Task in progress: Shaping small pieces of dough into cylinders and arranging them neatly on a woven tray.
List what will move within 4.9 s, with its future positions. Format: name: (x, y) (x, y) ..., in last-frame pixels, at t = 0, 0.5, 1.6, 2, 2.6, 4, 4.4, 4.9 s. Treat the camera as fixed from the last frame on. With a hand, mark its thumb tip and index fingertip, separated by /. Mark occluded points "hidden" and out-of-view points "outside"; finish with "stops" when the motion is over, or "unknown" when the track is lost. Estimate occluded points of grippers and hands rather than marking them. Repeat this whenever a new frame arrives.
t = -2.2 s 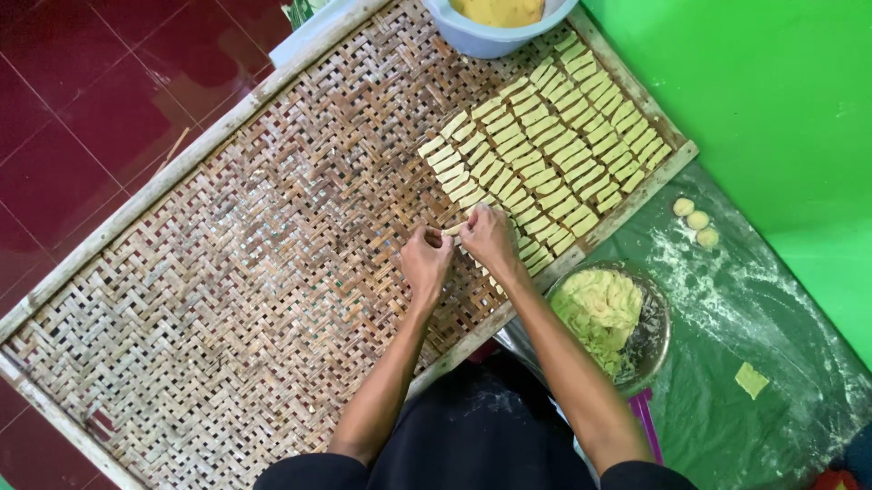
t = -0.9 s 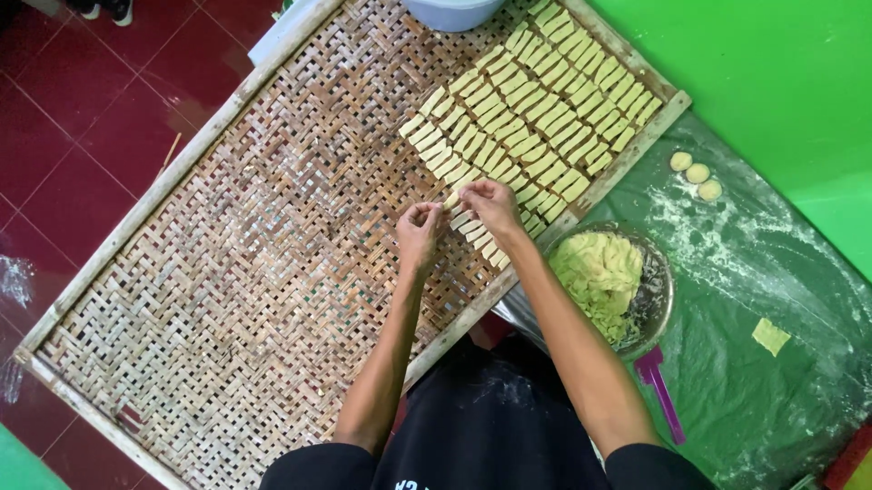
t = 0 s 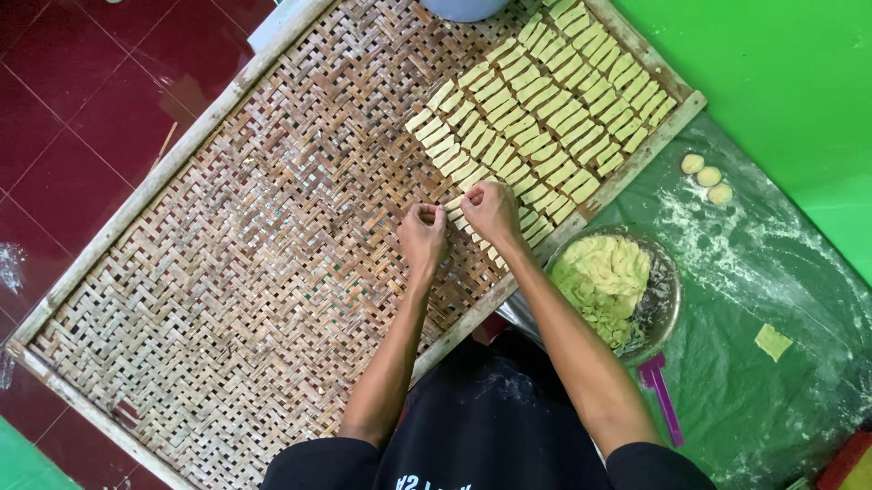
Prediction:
pale yellow dough strips: (779, 346) (779, 346) (779, 346) hidden hidden (622, 325) (456, 213) (426, 188)
left hand: (442, 211)/(440, 214) (444, 212)/(439, 211) (725, 343)/(724, 339) (764, 319)/(772, 311) (761, 315)/(756, 312) (613, 320)/(615, 331) (455, 230)/(449, 227) (420, 198)/(415, 197)
right hand: (465, 202)/(467, 201) (470, 196)/(472, 196) (748, 333)/(751, 326) (764, 322)/(775, 318) (762, 322)/(768, 319) (642, 324)/(642, 315) (462, 218)/(465, 210) (440, 186)/(440, 185)

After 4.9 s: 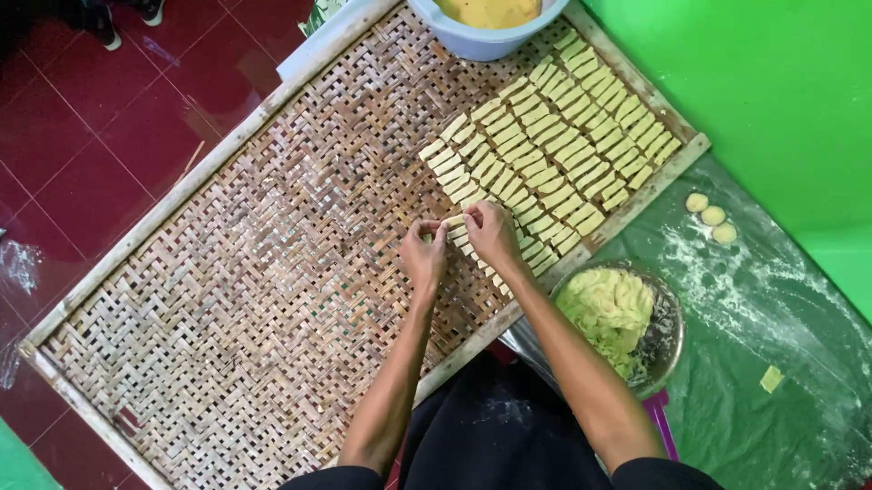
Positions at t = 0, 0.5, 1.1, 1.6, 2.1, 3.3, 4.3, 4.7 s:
pale yellow dough strips: (454, 220) (452, 225) (471, 216) (450, 209) (444, 215) stops
pale yellow dough strips: (771, 378) (771, 378) (771, 378) (771, 378) (771, 378) (771, 378) (771, 378) (766, 359)
left hand: (449, 229)/(444, 228) (445, 232)/(441, 231) (426, 226)/(424, 214) (450, 212)/(433, 190) (439, 222)/(435, 210) (434, 220)/(423, 204) (682, 382)/(687, 377) (724, 378)/(730, 370)
right hand: (467, 219)/(467, 218) (464, 221)/(465, 219) (471, 218)/(470, 214) (450, 219)/(456, 215) (454, 216)/(451, 211) (484, 195)/(484, 194) (727, 357)/(730, 350) (739, 353)/(749, 343)

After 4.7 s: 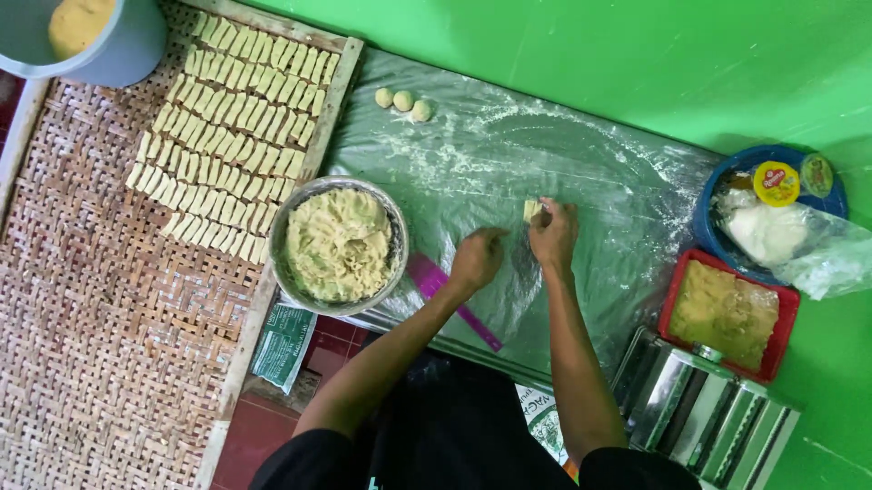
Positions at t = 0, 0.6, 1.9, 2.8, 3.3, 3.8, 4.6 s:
pale yellow dough strips: (533, 211) hidden (533, 209) (206, 219) (81, 234) (119, 216) (110, 195)
left hand: (496, 249)/(505, 238) (530, 207)/(536, 194) (516, 205)/(515, 203) (284, 256)/(295, 252) (146, 240)/(153, 243) (169, 225)/(173, 227) (120, 236)/(124, 227)
right hand: (539, 216)/(541, 202) (538, 198)/(550, 198) (542, 212)/(544, 209) (271, 214)/(273, 192) (157, 226)/(158, 220) (181, 210)/(184, 206) (171, 195)/(168, 192)

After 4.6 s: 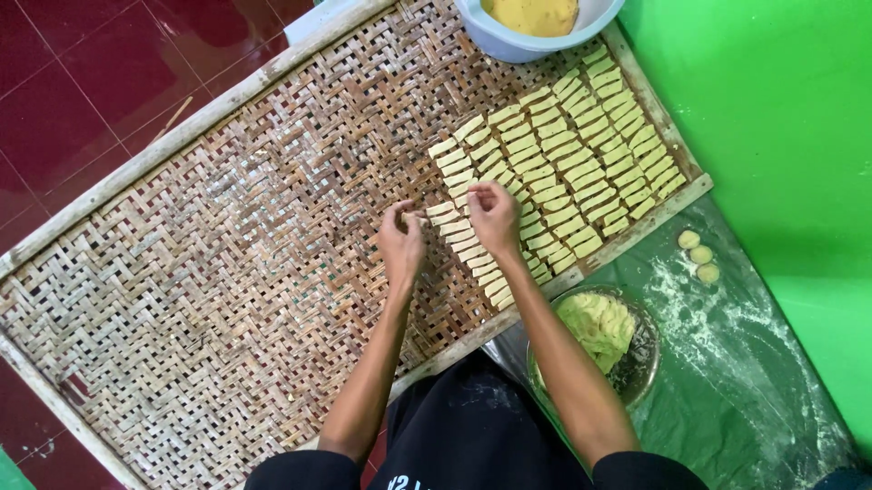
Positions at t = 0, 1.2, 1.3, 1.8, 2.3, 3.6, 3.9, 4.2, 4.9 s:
pale yellow dough strips: (476, 199) (439, 199) (439, 199) (445, 197) (457, 209) stops
small dough ball: (708, 272) (708, 272) (708, 272) (708, 272) (708, 272) (700, 309) (679, 386) (657, 424) (665, 420)
left hand: (416, 214)/(414, 202) (430, 206)/(427, 200) (430, 206)/(428, 201) (429, 204)/(426, 198) (421, 190)/(421, 184) (671, 362)/(651, 346) (693, 400)/(680, 384) (666, 429)/(650, 436) (650, 407)/(637, 399)
right hand: (469, 198)/(467, 193) (448, 197)/(450, 195) (448, 197)/(450, 195) (452, 195)/(454, 193) (651, 315)/(651, 311) (689, 308)/(694, 307) (676, 394)/(686, 390) (633, 428)/(674, 406) (687, 403)/(658, 417)

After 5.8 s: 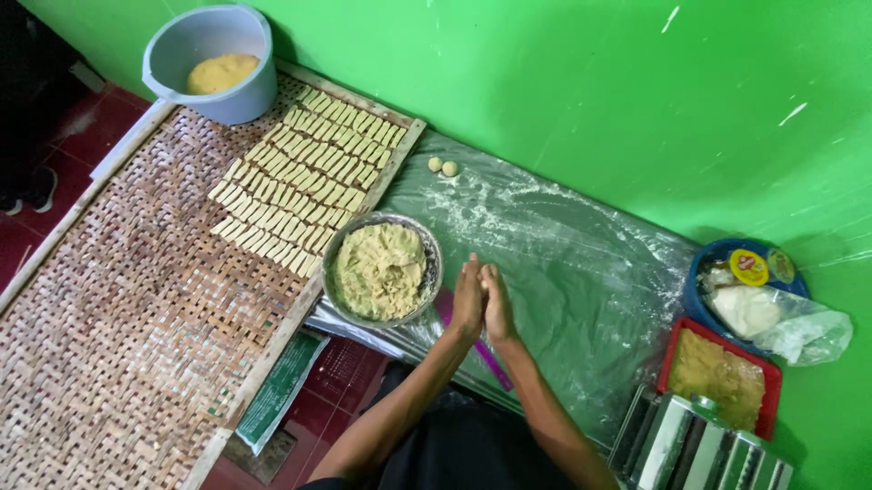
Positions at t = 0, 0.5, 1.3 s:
left hand: (478, 259)/(493, 268) (457, 259)/(469, 283) (452, 252)/(500, 274)
right hand: (531, 248)/(516, 267) (543, 266)/(524, 261) (481, 265)/(476, 254)

